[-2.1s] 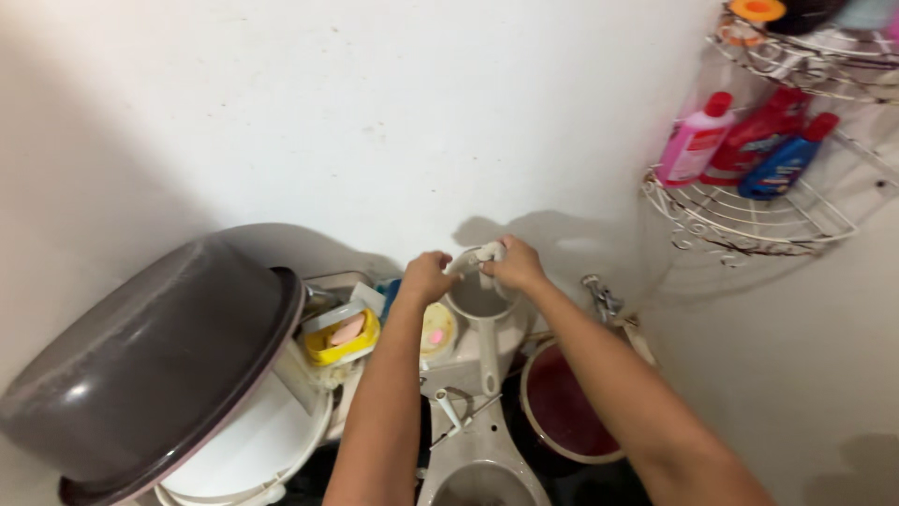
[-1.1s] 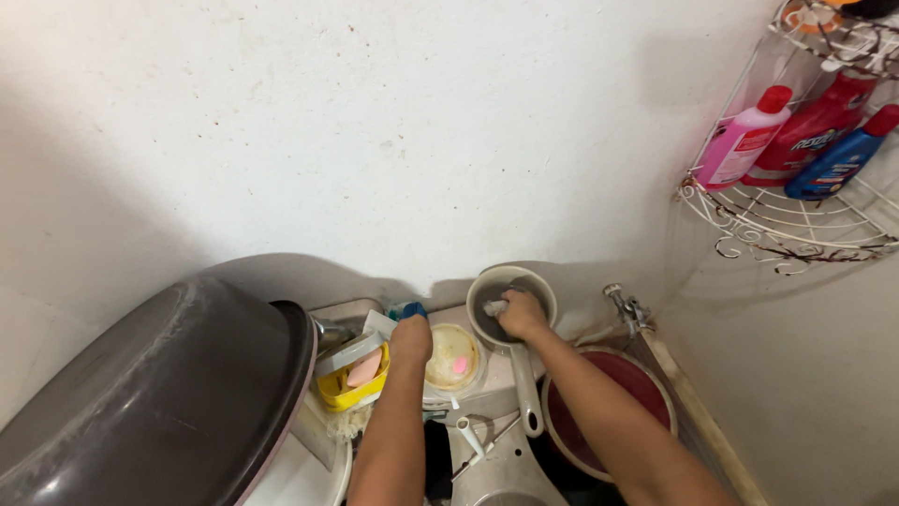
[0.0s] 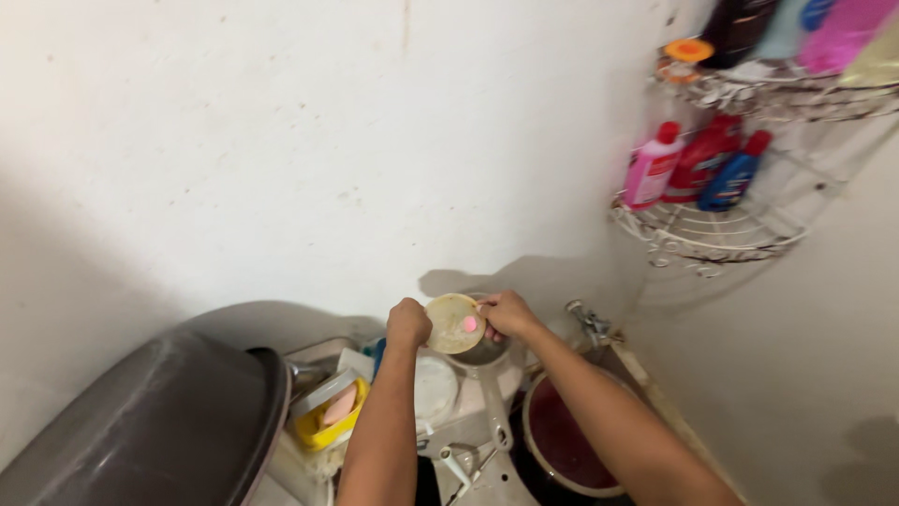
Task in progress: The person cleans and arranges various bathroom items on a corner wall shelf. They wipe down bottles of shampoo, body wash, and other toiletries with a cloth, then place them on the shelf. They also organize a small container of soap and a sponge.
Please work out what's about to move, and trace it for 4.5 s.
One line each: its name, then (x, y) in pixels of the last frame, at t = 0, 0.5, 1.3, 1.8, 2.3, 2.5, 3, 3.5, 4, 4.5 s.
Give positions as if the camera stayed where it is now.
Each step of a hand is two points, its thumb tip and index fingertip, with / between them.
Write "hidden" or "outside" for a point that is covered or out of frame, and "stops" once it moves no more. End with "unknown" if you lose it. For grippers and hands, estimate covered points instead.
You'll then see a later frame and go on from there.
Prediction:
yellowish round lid with pink soap piece: (454, 323) (552, 269) (687, 219) (681, 222) (670, 225) (667, 225) (663, 229) (670, 227) (675, 226) (687, 221)
left hand: (423, 319)/(422, 321) (520, 257)/(519, 261) (654, 224)/(654, 220) (663, 230)/(644, 214) (665, 241)/(645, 237) (663, 240)/(643, 237) (649, 219)/(629, 204) (642, 220)/(627, 202) (631, 222)/(618, 209) (595, 243)/(580, 223)
right hand: (480, 306)/(474, 309) (586, 258)/(580, 259) (727, 219)/(720, 223) (710, 225)/(706, 229) (691, 233)/(699, 236) (687, 237)/(694, 236) (682, 238)/(692, 228) (695, 233)/(702, 223) (703, 225)/(707, 224) (611, 224)/(614, 222)

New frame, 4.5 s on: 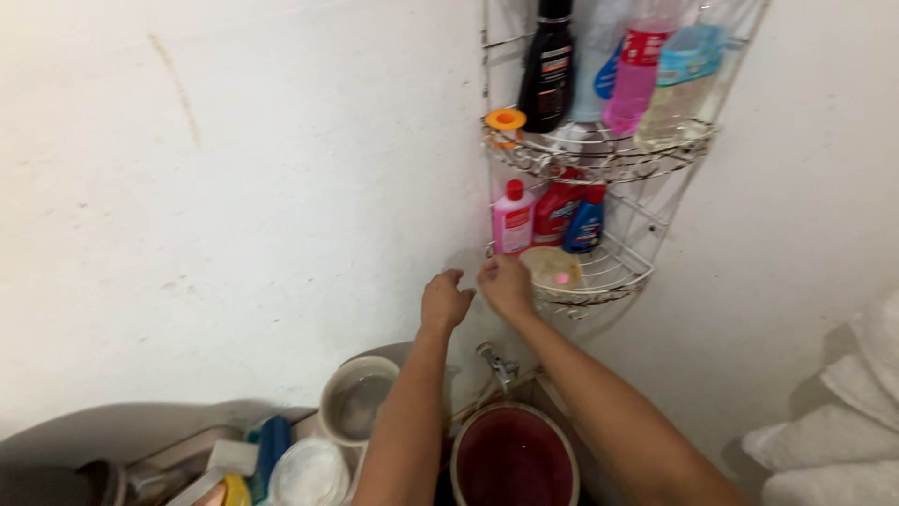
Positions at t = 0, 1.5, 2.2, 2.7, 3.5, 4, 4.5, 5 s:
clear round plastic lid: (309, 471) (332, 452) (337, 446) (333, 443) (327, 439) (325, 436) (313, 433) (355, 388)
left hand: (472, 291)/(458, 273) (300, 444)/(302, 441) (301, 450)/(306, 442) (298, 437)/(303, 434) (295, 439)/(298, 429) (297, 437)/(296, 427) (279, 420)/(281, 422) (321, 380)/(323, 381)
right hand: (485, 271)/(489, 269) (337, 437)/(336, 441) (353, 461)/(355, 457) (349, 459)/(352, 453) (344, 447)/(347, 434) (340, 445)/(343, 401) (329, 439)/(337, 426) (376, 386)/(379, 390)

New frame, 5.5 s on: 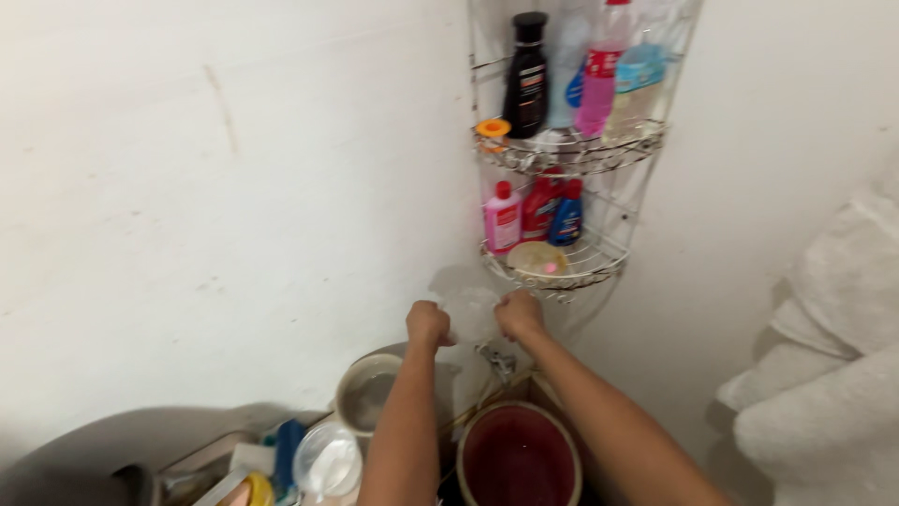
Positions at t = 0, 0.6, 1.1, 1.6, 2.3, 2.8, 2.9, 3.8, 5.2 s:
clear round plastic lid: (471, 313) (548, 268) (544, 263) (538, 261) stops
clear plastic tub with white powder: (330, 462) (330, 462) (330, 462) (330, 462) (330, 462) (330, 462) (330, 462) (335, 462) (350, 402)
left hand: (442, 316)/(443, 317) (522, 268)/(524, 272) (517, 269)/(515, 266) (505, 283)/(500, 280) (411, 320)/(409, 315) (340, 388)/(337, 385) (328, 410)/(324, 406) (313, 440)/(317, 439) (316, 382)/(315, 380)
right hand: (500, 308)/(497, 312) (578, 266)/(576, 270) (575, 254)/(573, 255) (570, 251)/(575, 248) (430, 330)/(432, 331) (356, 402)/(358, 405) (346, 421)/(349, 419) (354, 444)/(343, 441) (380, 366)/(374, 360)

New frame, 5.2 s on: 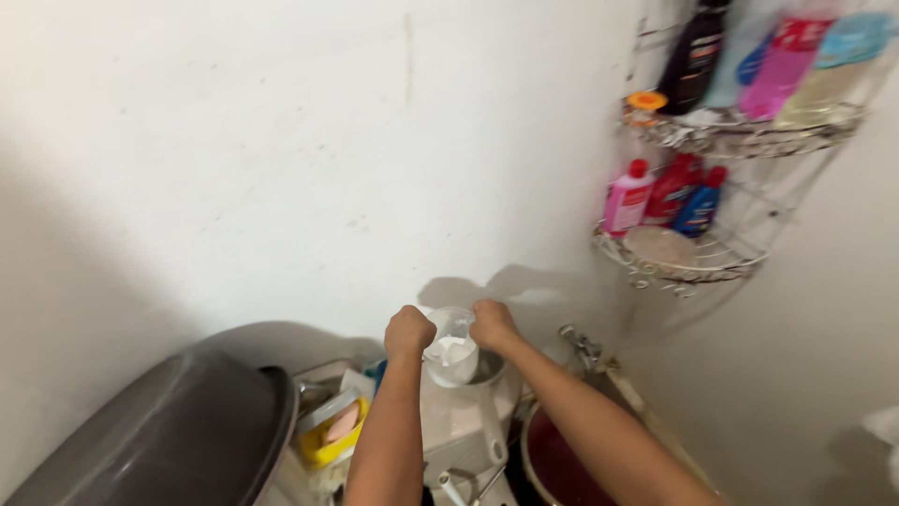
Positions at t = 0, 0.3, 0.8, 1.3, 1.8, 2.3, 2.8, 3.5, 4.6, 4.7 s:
yellowish round lid with pink soap piece: hidden hidden hidden hidden (665, 260) hidden hidden hidden (678, 254) (686, 255)
clear round plastic lid: (659, 246) (659, 246) (657, 250) (655, 253) (659, 241) (677, 216) (676, 222) (663, 227) (648, 217) (653, 215)
clear plastic tub with white powder: (452, 350) (518, 314) (628, 273) (657, 255) (661, 246) (697, 245) (703, 243) (693, 242) (679, 227) (684, 224)
left hand: (419, 326)/(417, 324) (484, 291)/(483, 290) (587, 268)/(590, 267) (604, 248)/(606, 250) (607, 239)/(608, 243) (641, 239)/(642, 242) (640, 217)/(642, 236) (667, 237)/(649, 237) (648, 223)/(629, 222) (653, 221)/(636, 220)
right hand: (478, 323)/(472, 317) (543, 289)/(538, 280) (647, 251)/(644, 240) (681, 250)/(689, 247) (691, 250)/(694, 251) (716, 223)/(717, 227) (718, 223)/(721, 221) (702, 221)/(695, 225) (682, 255)/(696, 251) (697, 255)/(709, 251)

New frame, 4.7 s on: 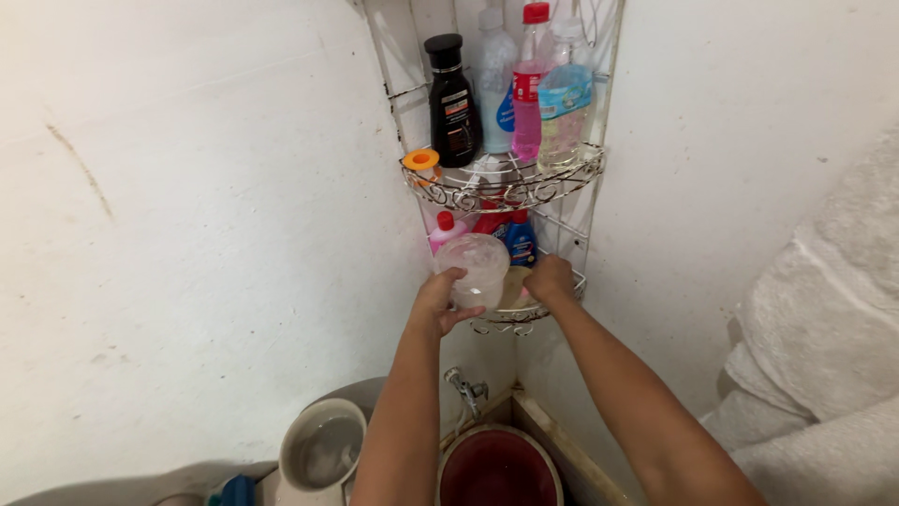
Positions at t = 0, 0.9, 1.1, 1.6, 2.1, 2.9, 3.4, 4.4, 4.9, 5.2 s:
yellowish round lid with pink soap piece: (515, 288) (547, 287) (549, 286) (553, 266) (492, 259) (491, 257) (509, 255) (540, 248) (535, 243) (535, 243)
clear round plastic lid: (471, 259) (488, 260) (489, 259) (489, 256) (488, 272) (490, 271) (512, 272) (540, 263) (542, 261) hidden
clear plastic tub with white powder: (473, 277) (491, 276) (491, 276) (492, 277) (491, 288) (494, 288) (513, 286) (542, 276) (536, 270) (536, 270)
left hand: (462, 271)/(456, 267) (484, 269)/(477, 266) (486, 270)/(477, 273) (479, 270)/(468, 272) (460, 268)/(468, 266) (463, 260)/(469, 268) (475, 266)/(480, 286) (510, 263)/(515, 278) (491, 266)/(502, 289) (467, 295)/(458, 309)
right hand: (527, 285)/(537, 278) (568, 287)/(579, 287) (571, 283)/(581, 281) (581, 260)/(587, 257) (519, 253)/(526, 248) (518, 247)/(514, 261) (543, 237)/(542, 251) (580, 244)/(573, 262) (561, 287)/(552, 298) (492, 311)/(488, 316)

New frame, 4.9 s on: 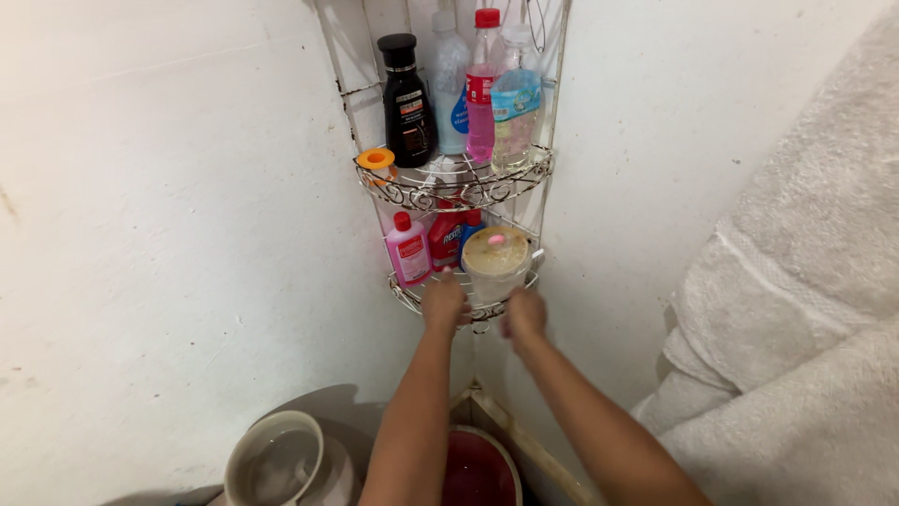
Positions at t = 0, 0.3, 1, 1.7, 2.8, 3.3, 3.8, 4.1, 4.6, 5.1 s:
left hand: (448, 269)/(460, 293) (425, 300)/(417, 314) (254, 425)/(242, 436) outside outside outside outside (171, 484)/(179, 482) (239, 411)/(240, 404) (351, 337)/(338, 310)
right hand: (516, 288)/(508, 298) (450, 314)/(447, 320) (283, 419)/(296, 411) outside outside outside outside outside (251, 433)/(254, 408) (346, 369)/(358, 340)

